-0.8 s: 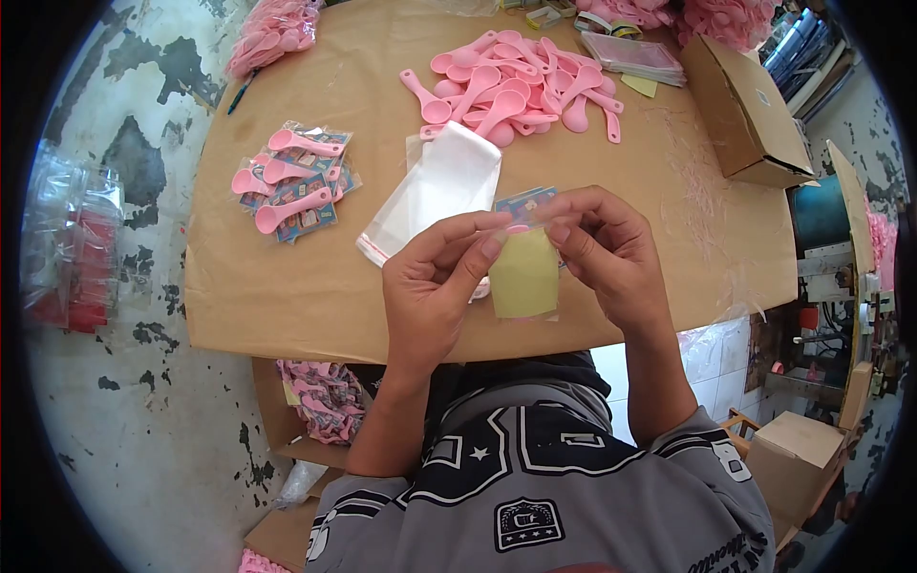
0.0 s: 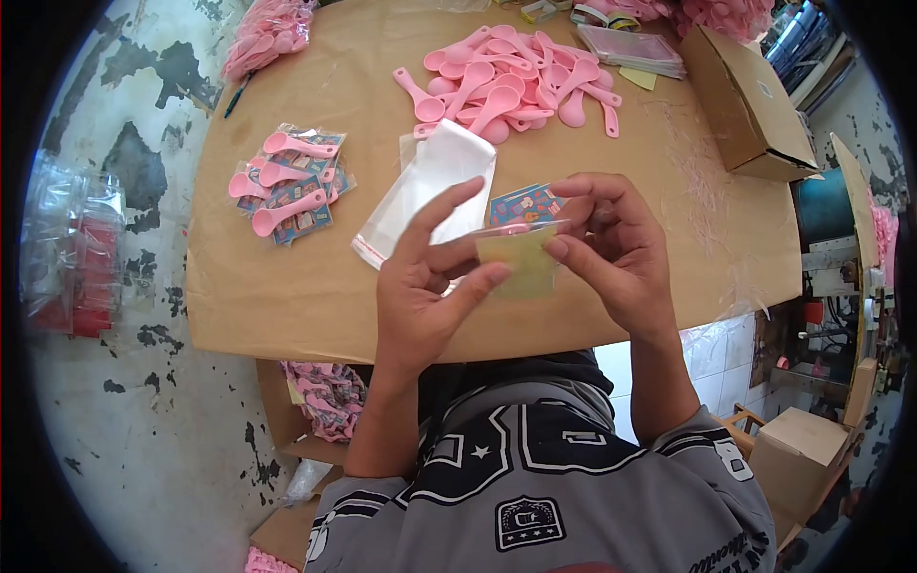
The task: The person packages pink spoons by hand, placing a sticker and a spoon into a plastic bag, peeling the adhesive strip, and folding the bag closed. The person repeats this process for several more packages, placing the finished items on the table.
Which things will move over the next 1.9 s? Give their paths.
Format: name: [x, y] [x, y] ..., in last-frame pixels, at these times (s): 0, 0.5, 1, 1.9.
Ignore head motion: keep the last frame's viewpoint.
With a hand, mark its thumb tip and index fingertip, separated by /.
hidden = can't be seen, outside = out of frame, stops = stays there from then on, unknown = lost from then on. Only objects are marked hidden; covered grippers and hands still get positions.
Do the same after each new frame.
bagged pink spoon with sticker: [517, 255] [303, 200] [358, 193] [304, 182]
left hand: [501, 261]/[486, 199] [296, 228]/[280, 187] [334, 239]/[352, 189] [281, 230]/[300, 178]
right hand: [553, 242]/[559, 192] [656, 225]/[654, 194] [582, 237]/[576, 210] [738, 217]/[716, 179]

